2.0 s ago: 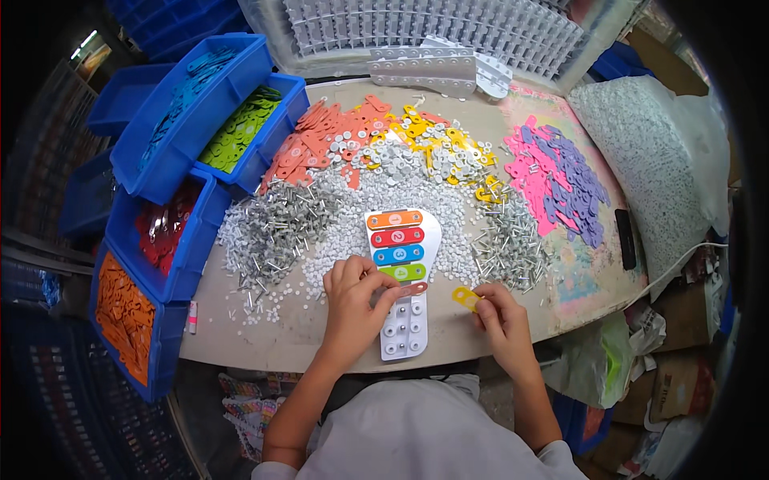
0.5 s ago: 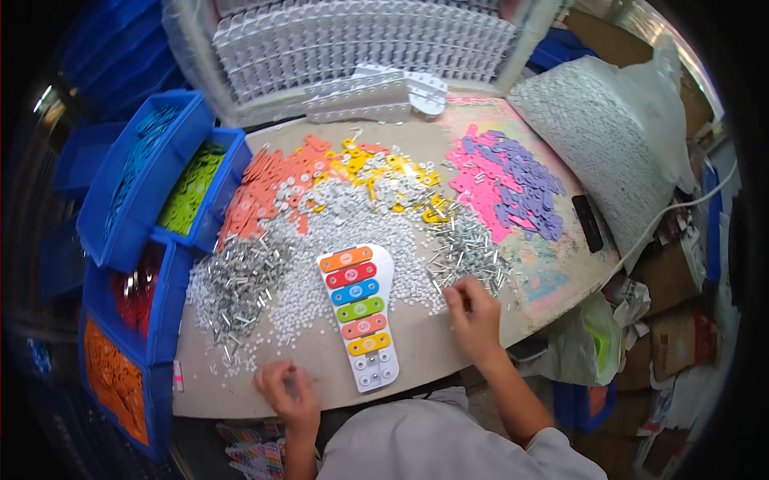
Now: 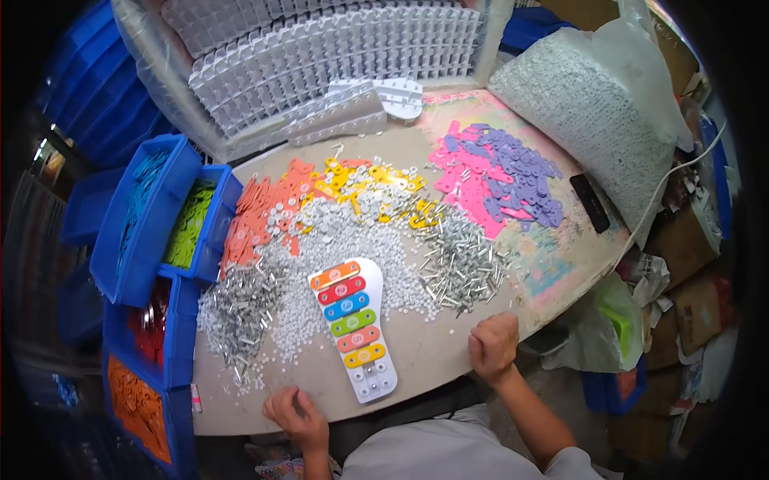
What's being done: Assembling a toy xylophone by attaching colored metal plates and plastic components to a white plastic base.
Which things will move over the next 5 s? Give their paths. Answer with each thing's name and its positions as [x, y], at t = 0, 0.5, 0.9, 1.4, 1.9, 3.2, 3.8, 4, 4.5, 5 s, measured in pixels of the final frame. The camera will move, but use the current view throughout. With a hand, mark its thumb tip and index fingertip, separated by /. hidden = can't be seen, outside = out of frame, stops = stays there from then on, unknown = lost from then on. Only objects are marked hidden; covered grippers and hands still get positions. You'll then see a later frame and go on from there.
left hand: [299, 394]/[293, 390] [302, 384]/[294, 380] [297, 381]/[289, 377] [297, 385]/[289, 380] [293, 396]/[276, 392] [306, 395]/[293, 389] [310, 388]/[296, 380] [304, 393]/[290, 385] stops
right hand: [468, 335]/[471, 332] [478, 317]/[482, 319] [475, 311]/[477, 316] [476, 310]/[478, 311] [465, 333]/[466, 334] [440, 212]/[435, 190] [443, 215]/[439, 203] [434, 214]/[432, 206] [451, 191]/[442, 181] [455, 178]/[450, 173]

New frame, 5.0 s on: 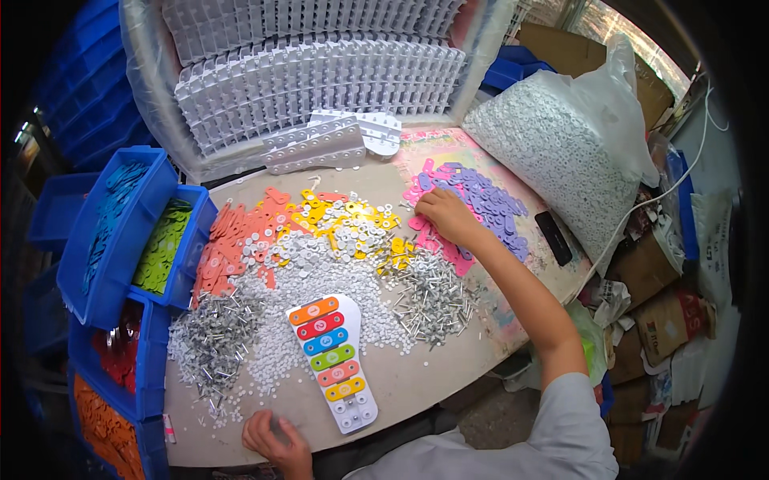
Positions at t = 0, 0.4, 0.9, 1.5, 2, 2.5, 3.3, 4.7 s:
pink xylophone plate: hidden [407, 277] [366, 420] [349, 405] stops
purple xylophone plate: hidden hidden hidden hidden hidden hidden [499, 247] [355, 428]
left hand: [279, 424]/[264, 414] [285, 428]/[274, 420] [353, 425]/[331, 406] [342, 406]/[326, 393] [341, 405]/[325, 390] [360, 429]/[316, 397] [358, 426]/[310, 398] [360, 430]/[351, 426]
right hand: [425, 217]/[420, 212] [430, 277]/[424, 274] [390, 421]/[385, 420] [373, 409]/[363, 403] [384, 420]/[368, 405] [484, 302]/[490, 283] [497, 249]/[501, 245] [374, 421]/[376, 416]

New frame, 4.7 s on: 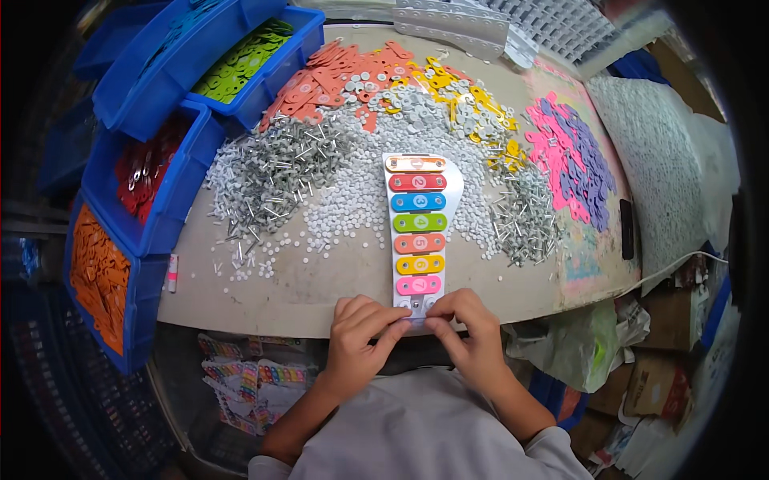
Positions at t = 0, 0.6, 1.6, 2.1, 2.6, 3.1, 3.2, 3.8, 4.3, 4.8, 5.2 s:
purple xylophone plate: [416, 322] [417, 305] stops
left hand: [408, 327]/[402, 319] [402, 307]/[394, 292] [373, 278]/[370, 272] [377, 277]/[372, 274] [384, 280]/[380, 274] [387, 297]/[383, 292] [386, 298]/[384, 291] [387, 295]/[382, 286] [350, 290]/[347, 286] [231, 267]/[230, 252] [227, 266]/[231, 262]
right hand: [430, 321]/[436, 316] [431, 302]/[444, 292] [457, 288]/[465, 296] [460, 285]/[468, 293] [472, 282]/[478, 290] [480, 285]/[487, 294] [481, 284]/[488, 293] [474, 287]/[478, 295] [459, 286]/[466, 295] [456, 288]/[464, 295] unknown

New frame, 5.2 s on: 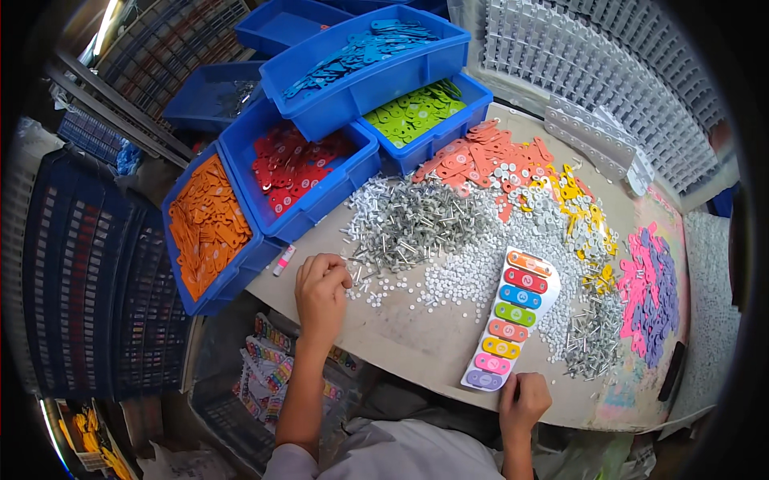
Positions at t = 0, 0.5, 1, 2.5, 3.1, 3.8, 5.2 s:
left hand: [338, 279]/[344, 278] [365, 279]/[361, 275] [353, 275]/[351, 274] [366, 278]/[365, 273] [353, 275]/[354, 271] stops

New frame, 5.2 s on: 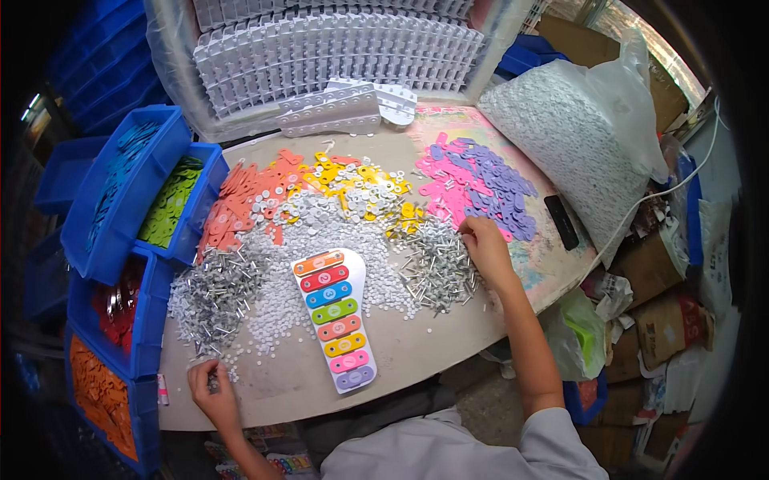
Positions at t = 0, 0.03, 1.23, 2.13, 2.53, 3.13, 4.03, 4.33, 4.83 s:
small silver pin: hidden hidden [390, 343] [337, 250] [337, 253] [331, 258] stops
left hand: [217, 368]/[214, 366] [219, 367]/[215, 366] [186, 342]/[182, 343] [281, 266]/[288, 265] [295, 261]/[299, 264] [305, 261]/[302, 276] [250, 294]/[249, 295] [173, 336]/[171, 333] [165, 333]/[167, 330]
right hand: [466, 237]/[466, 232] [466, 236]/[467, 231] [403, 340]/[404, 336] [342, 251]/[344, 246] [341, 257]/[344, 250] [327, 257]/[349, 255] [388, 276]/[391, 280] [414, 320]/[412, 330] [407, 317]/[408, 316]

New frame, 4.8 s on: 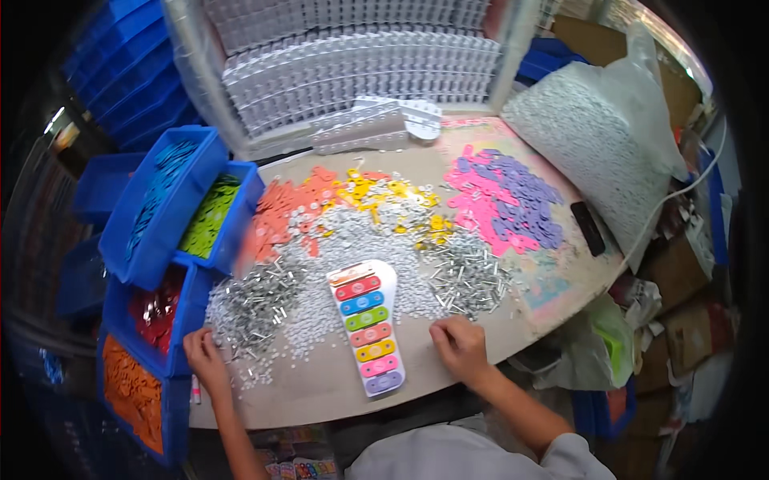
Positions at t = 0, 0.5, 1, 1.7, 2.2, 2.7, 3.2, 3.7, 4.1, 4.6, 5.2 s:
small silver pin: hidden hidden [320, 313] [339, 294] [348, 289] [342, 293] stops
small silver pin: hidden hidden [450, 230] [372, 282] stops
small silver pin: hidden hidden hidden hidden hidden hidden hidden hidden [318, 342] [349, 305] [352, 305]
left hand: [204, 335]/[206, 332] [271, 341]/[272, 336] [322, 310]/[330, 307] [348, 281]/[343, 280] [362, 280]/[348, 284] [322, 291]/[318, 291] [218, 343]/[218, 343] [240, 346]/[240, 349] [316, 344]/[315, 336] [345, 306]/[349, 304] [353, 302]/[352, 299]
right hand: [438, 323]/[439, 322] [466, 223]/[468, 217] [459, 221]/[457, 222] [382, 274]/[384, 273] [383, 276]/[396, 265] [409, 273]/[413, 267] [428, 333]/[433, 335] [490, 234]/[494, 233] [486, 231]/[493, 231] [400, 291]/[402, 286] [384, 298]/[389, 288]

